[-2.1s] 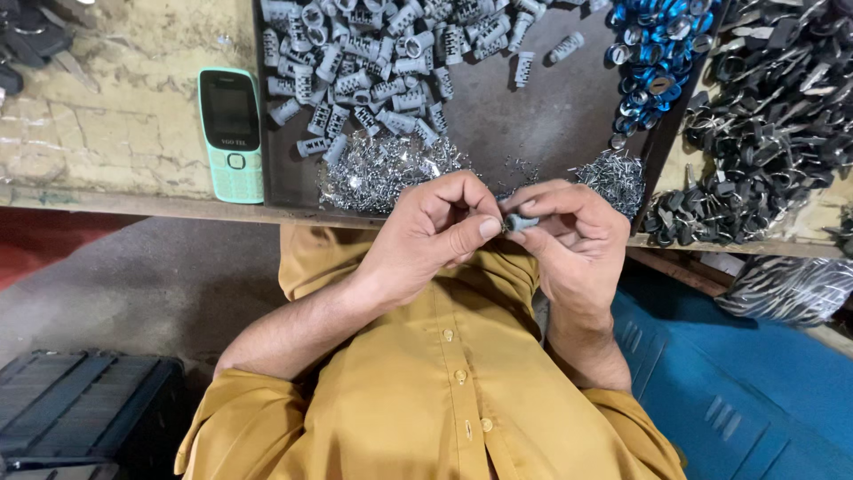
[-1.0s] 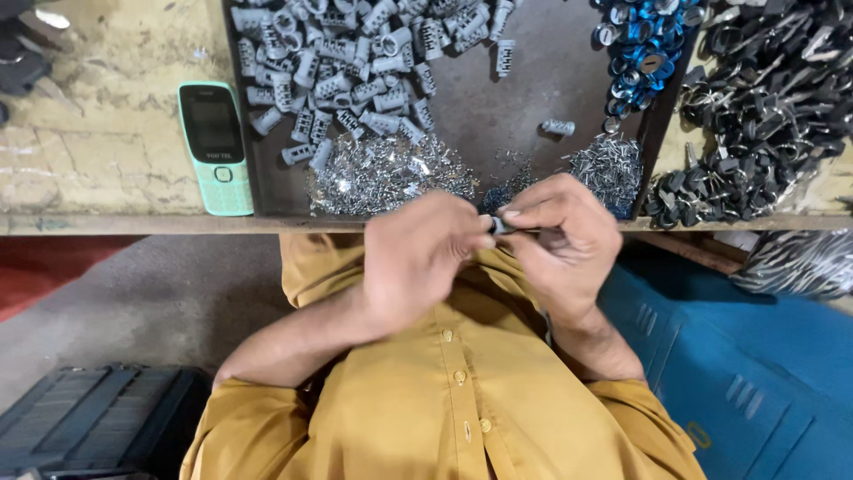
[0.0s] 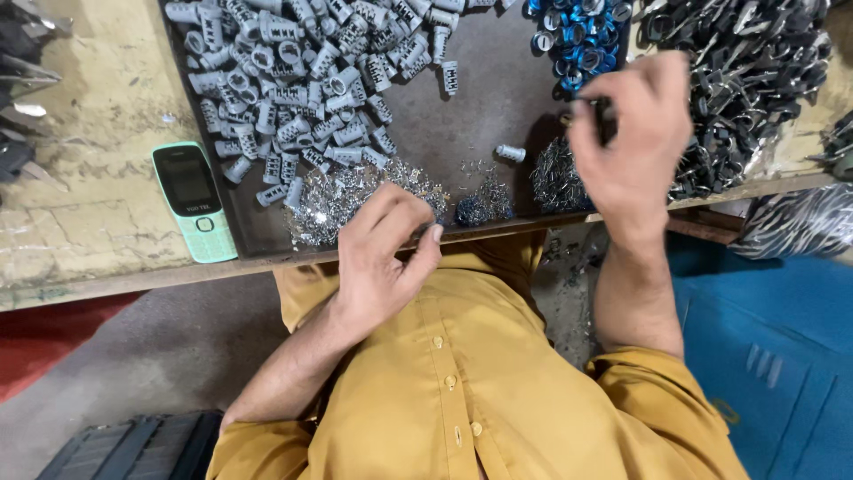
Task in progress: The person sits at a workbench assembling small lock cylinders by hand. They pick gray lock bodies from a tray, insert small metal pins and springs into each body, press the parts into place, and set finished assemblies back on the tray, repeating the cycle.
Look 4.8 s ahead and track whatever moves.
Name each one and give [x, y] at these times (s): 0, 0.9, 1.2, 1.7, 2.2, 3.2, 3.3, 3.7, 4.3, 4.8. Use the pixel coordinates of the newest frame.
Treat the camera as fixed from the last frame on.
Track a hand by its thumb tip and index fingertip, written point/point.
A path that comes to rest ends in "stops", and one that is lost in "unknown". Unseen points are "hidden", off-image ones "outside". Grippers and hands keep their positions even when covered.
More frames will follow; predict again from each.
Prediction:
gray lock cylinder body: hidden hidden hidden [466, 247] [467, 242] [477, 204] [478, 202] hidden hidden hidden
blue metal lock cap: hidden hidden [559, 176] [479, 236] [477, 239] [489, 204] [487, 204] [492, 206] [498, 237] [484, 243]
black-headed keys on a ring: hidden hidden hidden hidden hidden hidden hidden [803, 102] [534, 247] [515, 277]
left hand: [432, 227]/[427, 221] [453, 238]/[451, 235] [465, 249]/[461, 239] [471, 262]/[461, 253] [468, 252]/[456, 247] [485, 213]/[486, 196] [485, 211]/[486, 194] [495, 211]/[491, 196] [505, 239]/[502, 219] [467, 280]/[491, 247]
right hand: [590, 113]/[596, 103] [580, 121]/[593, 116] [559, 185]/[573, 178] [485, 248]/[490, 218] [485, 249]/[486, 230] [590, 168]/[614, 131] [678, 104]/[722, 71] [802, 99]/[818, 84] [545, 254]/[546, 236] [528, 276]/[532, 263]

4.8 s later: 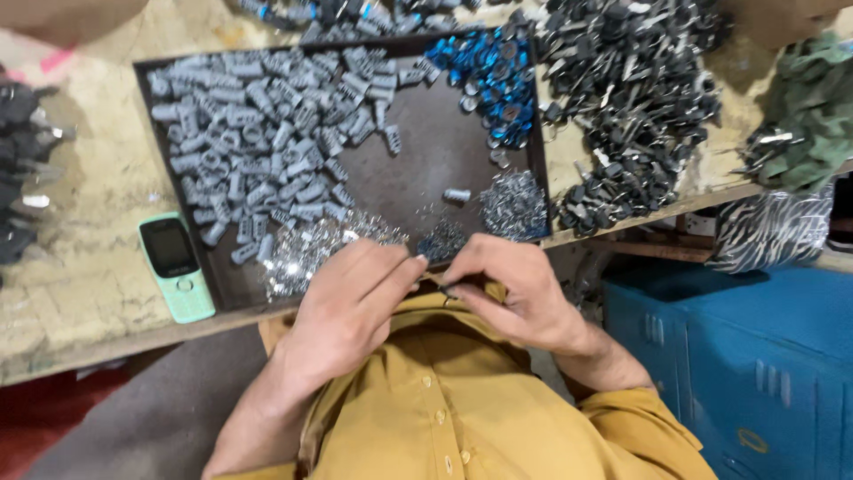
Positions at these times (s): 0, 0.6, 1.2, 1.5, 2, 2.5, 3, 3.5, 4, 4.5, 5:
gray lock cylinder body: hidden [414, 270] [417, 264] [419, 260] [428, 264] [411, 114] [412, 99] stops
blue metal lock cap: [418, 265] [420, 270] [422, 262] [424, 258] [431, 269] [418, 118] [417, 105] stops
black-headed keys on a ring: [445, 291] [462, 277] [450, 270] [452, 273] [453, 286] [439, 120] stops
left hand: [403, 297]/[415, 263] [398, 275]/[397, 256] [399, 272]/[405, 247] [399, 263]/[388, 231] [401, 268]/[393, 248] [299, 243]/[287, 236] [292, 238]/[274, 231] [366, 290]/[371, 288] [368, 272]/[359, 272] [355, 262]/[348, 260] [381, 259]/[377, 261]
right hand: [457, 289]/[455, 275] [449, 276]/[460, 257] [431, 265]/[435, 246] [427, 242]/[407, 223] [422, 256]/[402, 222] [412, 144]/[400, 114] [371, 197]/[354, 191] [369, 283]/[376, 278] [408, 231]/[411, 215] [399, 200]/[396, 193] [383, 256]/[390, 249]

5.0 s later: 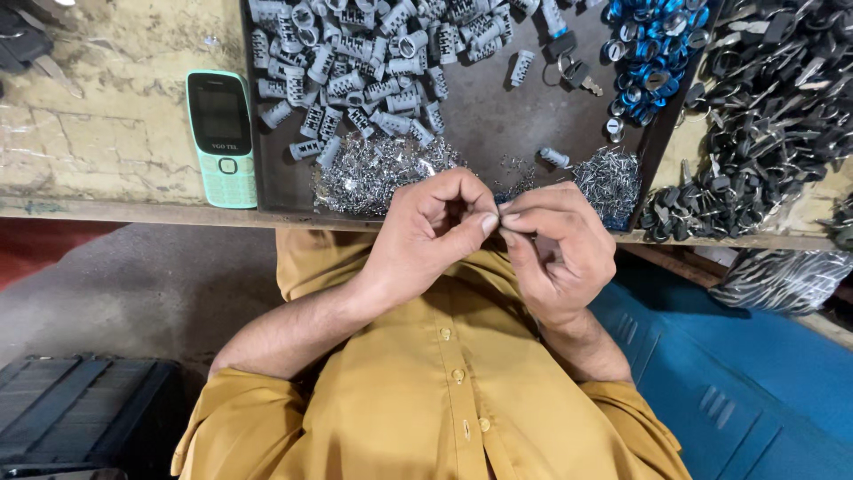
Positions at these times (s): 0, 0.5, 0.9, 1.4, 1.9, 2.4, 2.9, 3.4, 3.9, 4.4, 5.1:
gray lock cylinder body: [554, 157] [554, 157] [554, 157] [554, 157] [554, 157] [554, 157] [554, 157] [554, 157] [554, 157] [549, 228] [534, 248]
thin metal pin: hidden hidden hidden [646, 196] [630, 219] [554, 233] [540, 236] hidden hidden hidden hidden
left hand: [493, 219]/[486, 220] [495, 230]/[487, 229] [495, 228]/[488, 230] [514, 227]/[512, 227] [544, 241]/[538, 243] [543, 227]/[540, 230] [533, 229]/[527, 228] [532, 236]/[526, 235] [533, 229]/[527, 228] [552, 231]/[544, 234] [541, 249]/[523, 246]
right hand: [502, 219]/[518, 215] [511, 229]/[518, 218] [515, 225]/[522, 210] [646, 200]/[657, 194] [641, 218]/[643, 217] [552, 234]/[572, 233] [535, 236]/[556, 235] [535, 240]/[557, 238] [593, 178]/[622, 149] [576, 225]/[594, 222] [551, 239]/[567, 235]

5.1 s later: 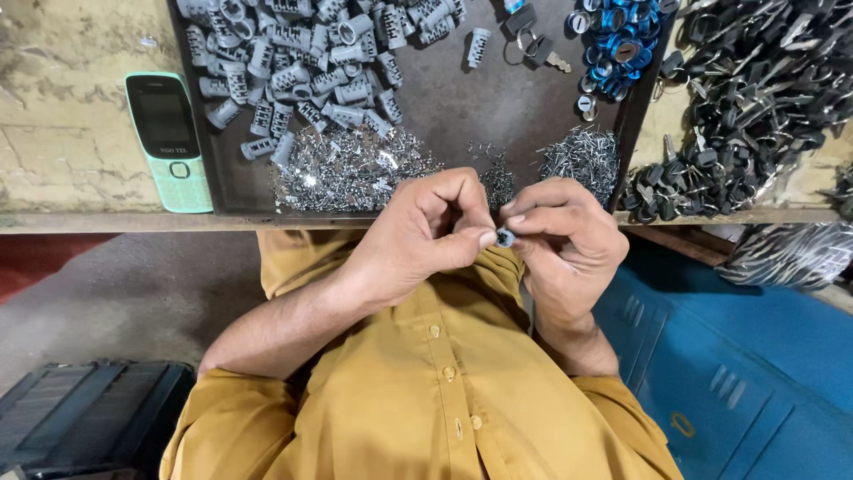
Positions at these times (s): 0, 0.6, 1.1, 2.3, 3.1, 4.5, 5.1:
gray lock cylinder body: [512, 3] [512, 3] [512, 3] [512, 3] [512, 3] [512, 3] [415, 199]
gray lock cylinder body: [505, 237] [496, 235] [492, 240] hidden hidden [410, 192] hidden
blue metal lock cap: [516, 7] [516, 7] [516, 7] [516, 7] [516, 7] [516, 7] [430, 201]
black-headed keys on a ring: [530, 40] [530, 40] [530, 40] [530, 40] [530, 40] [530, 40] [470, 206]
left hand: [490, 240]/[471, 239] [480, 232]/[467, 234] [483, 233]/[466, 229] [439, 205]/[443, 198] [452, 210]/[453, 202] [412, 203]/[416, 184] [411, 217]/[415, 193]
right hand: [505, 229]/[518, 224] [502, 228]/[514, 220] [489, 232]/[505, 221] [622, 105]/[628, 98] [614, 103]/[616, 94] [543, 113]/[594, 34] [484, 226]/[506, 191]

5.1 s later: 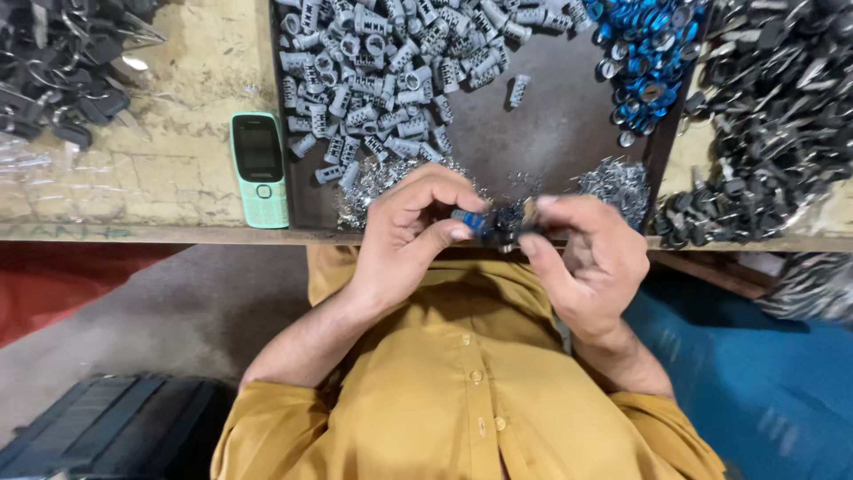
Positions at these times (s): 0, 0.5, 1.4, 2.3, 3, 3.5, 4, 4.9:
gray lock cylinder body: [462, 219] hidden hidden [497, 260] [485, 274] [477, 284] hidden hidden
blue metal lock cap: [475, 221] hidden hidden [507, 263] [492, 273] [482, 279] hidden hidden
black-headed keys on a ring: [513, 224] [510, 259] [554, 236] [560, 235] [506, 254] [505, 275] hidden hidden
left hand: [469, 228]/[475, 208] [477, 267]/[494, 251] [481, 241]/[498, 248] [493, 258]/[509, 258] [491, 278]/[495, 261] [462, 278]/[431, 210] [424, 235]/[407, 221] [475, 270]/[474, 266]
right hand: [533, 236]/[553, 206] [509, 251]/[533, 215] [483, 257]/[493, 238] [468, 289]/[514, 251] [509, 264]/[503, 224] [499, 300]/[484, 283] [454, 245]/[433, 213] [483, 268]/[493, 257]

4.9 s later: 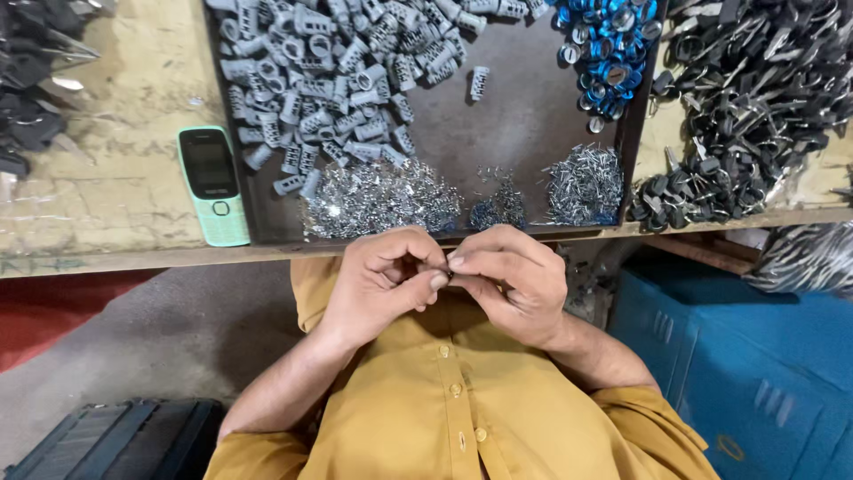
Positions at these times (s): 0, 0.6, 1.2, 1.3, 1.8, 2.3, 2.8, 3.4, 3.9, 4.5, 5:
thin metal pin: hidden hidden hidden hidden hidden hidden [617, 188] [534, 241] [512, 241] hidden hidden
left hand: [442, 276]/[441, 272] [442, 244]/[435, 246] [456, 236]/[449, 237] [460, 230]/[455, 233] [459, 237]/[458, 237] [470, 229]/[467, 234] [492, 230]/[487, 232] [519, 230]/[519, 237] [497, 233]/[498, 240] [488, 240]/[482, 242] [429, 232]/[420, 238]
right hand: [450, 273]/[458, 261] [503, 177]/[494, 165] [476, 225]/[483, 217] [473, 229]/[484, 222] [474, 229]/[485, 229] [491, 223]/[496, 209] [622, 191]/[630, 185] [534, 241]/[552, 235] [513, 239]/[531, 237] [491, 242]/[512, 234] [453, 94]/[454, 67]

